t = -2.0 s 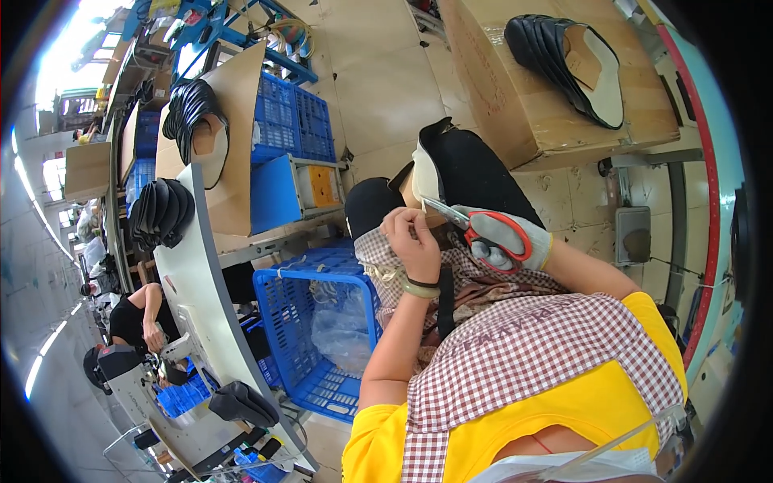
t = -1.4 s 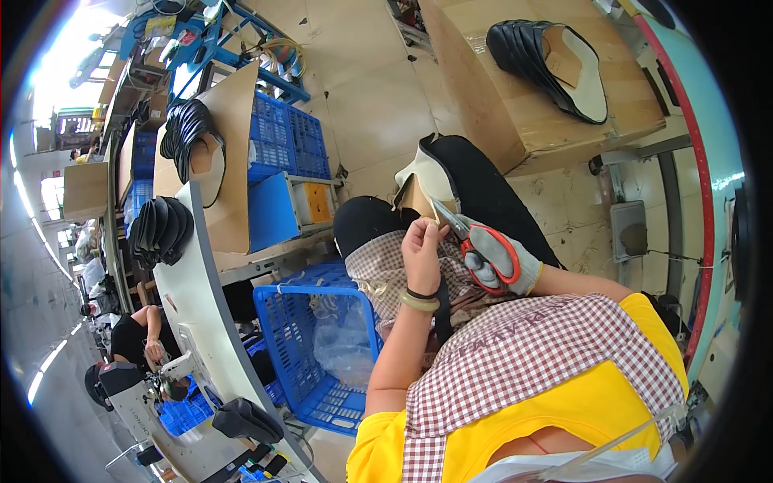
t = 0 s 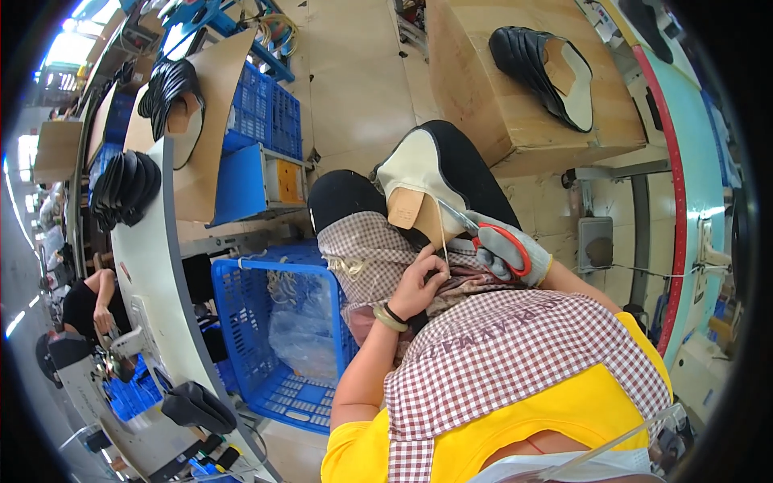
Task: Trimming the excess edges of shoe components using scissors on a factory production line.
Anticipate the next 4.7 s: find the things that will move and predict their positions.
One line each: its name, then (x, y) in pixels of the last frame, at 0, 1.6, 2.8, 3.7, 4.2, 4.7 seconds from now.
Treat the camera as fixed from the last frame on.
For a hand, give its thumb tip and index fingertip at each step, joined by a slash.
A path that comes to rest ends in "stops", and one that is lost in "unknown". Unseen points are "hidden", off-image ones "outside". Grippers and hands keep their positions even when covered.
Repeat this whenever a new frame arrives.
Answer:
red-handled scissors: (479, 234) (487, 214) (464, 193) (474, 186) (486, 202) (480, 183)
black shoe upper with cream lining: (419, 184) (426, 175) (422, 173) (432, 165) (442, 167) (435, 176)
left hand: (444, 277)/(442, 275) (453, 210)/(450, 211) (466, 224)/(463, 220) (459, 222)/(442, 192) (417, 177)/(401, 161) (424, 187)/(417, 175)
right hand: (482, 233)/(468, 218) (490, 202)/(476, 207) (458, 192)/(464, 200) (476, 179)/(462, 178) (503, 197)/(482, 192) (488, 179)/(481, 196)

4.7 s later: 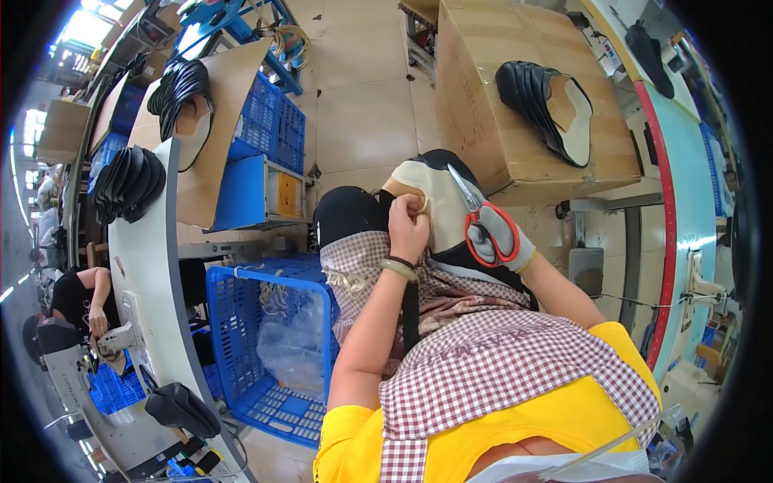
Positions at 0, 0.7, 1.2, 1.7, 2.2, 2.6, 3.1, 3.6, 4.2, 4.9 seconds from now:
red-handled scissors: (477, 213) (464, 244) (464, 234) (468, 218) (460, 202) (454, 198) (439, 200) (439, 199) (406, 213) (463, 240)
black shoe upper with cream lining: (435, 203) (441, 203) (440, 200) (436, 199) (432, 196) (429, 195) (423, 187) (432, 187) (374, 179) (422, 195)
left hand: (423, 213)/(417, 200) (422, 203)/(421, 204) (426, 205)/(428, 208) (428, 208)/(430, 211) (431, 215)/(430, 214) (430, 221)/(429, 221) (407, 208)/(404, 208) (398, 181)/(397, 188) (370, 206)/(375, 208) (452, 263)/(452, 268)
right hand: (486, 209)/(477, 225) (465, 244)/(456, 225) (464, 237)/(456, 218) (466, 216)/(456, 204) (460, 193)/(459, 210) (452, 183)/(444, 201) (434, 191)/(429, 200) (431, 194)/(426, 188) (413, 208)/(394, 202) (476, 224)/(455, 237)

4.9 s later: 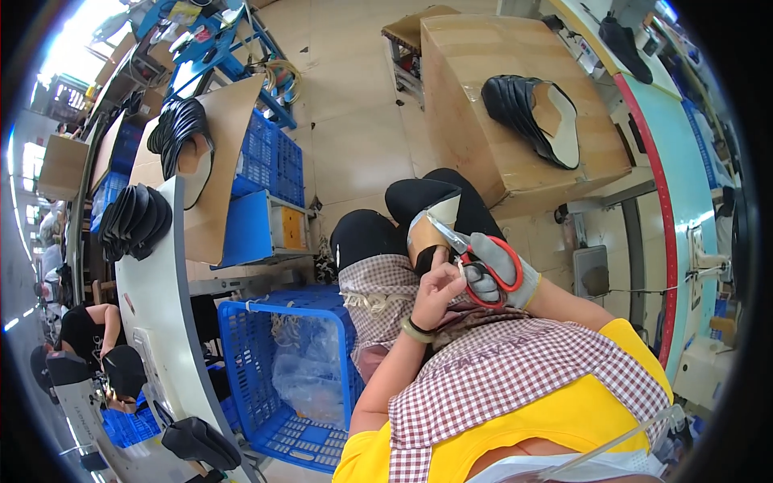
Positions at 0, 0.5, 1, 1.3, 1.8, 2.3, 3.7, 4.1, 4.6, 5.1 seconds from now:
red-handled scissors: (469, 254) (472, 265) (476, 258) (481, 253) (501, 259) (471, 168) (622, 177) (479, 193) (454, 188) (465, 176)
black shoe upper with cream lining: (425, 215) (431, 216) (435, 217) (437, 223) (437, 219) (518, 222) (556, 123) stops
black shoe upper with cream lining: (192, 159) (192, 159) (192, 159) (192, 159) (192, 159) (192, 159) (192, 159) (192, 159) (189, 155) (296, 174)
left hand: (459, 277)/(460, 282) (432, 225)/(429, 230) (437, 233)/(438, 239) (379, 253)/(376, 248) (449, 261)/(440, 247) (502, 252)/(520, 217) (275, 201)/(263, 198) (204, 205)/(198, 214) (222, 182)/(221, 186) (296, 146)/(295, 140)
right hand: (479, 237)/(460, 252) (481, 262)/(460, 254) (483, 255)/(463, 253) (489, 247)/(476, 256) (501, 262)/(485, 240) (502, 184)/(480, 179) (634, 155)/(638, 154) (473, 193)/(476, 160) (445, 194)/(454, 160) (450, 174)/(451, 144)

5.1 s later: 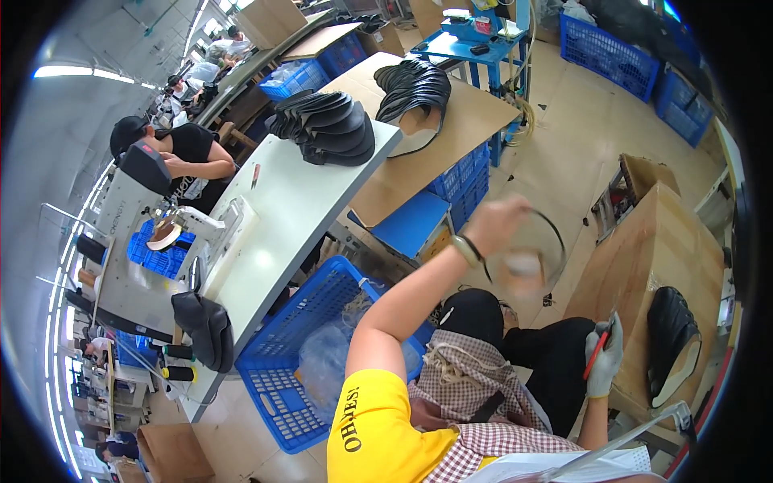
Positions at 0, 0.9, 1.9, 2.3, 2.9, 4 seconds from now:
red-handled scissors: (599, 345) (584, 356) (590, 335) (608, 327) (616, 338) (555, 407)
black shoe upper with cream lining: (529, 260) (546, 362) (557, 359) (569, 366) (551, 360) (577, 370)
left hand: (523, 218)/(526, 212) (516, 315)/(519, 323) (505, 310)/(527, 315) (511, 335)/(512, 330) (528, 351)/(527, 351) (524, 356)/(526, 355)
right hand: (593, 336)/(611, 314) (571, 355)/(590, 334) (580, 335)/(597, 319) (608, 333)/(618, 322) (604, 335)/(614, 321) (563, 410)/(549, 387)

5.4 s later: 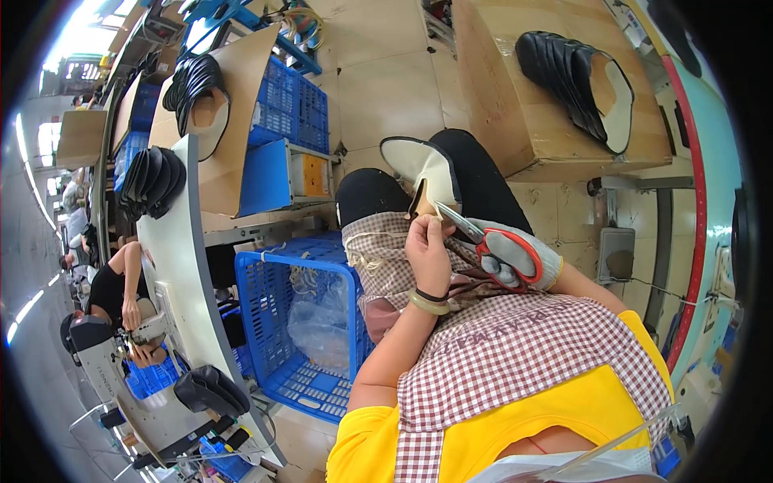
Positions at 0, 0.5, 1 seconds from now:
red-handled scissors: (486, 243) (505, 255) (510, 253)
black shoe upper with cream lining: (428, 179) (439, 189) (446, 196)
left hand: (434, 218)/(440, 219) (471, 234)/(475, 239) (484, 256)/(482, 259)
right hand: (490, 235)/(470, 226) (514, 247)/(492, 238) (519, 242)/(500, 232)

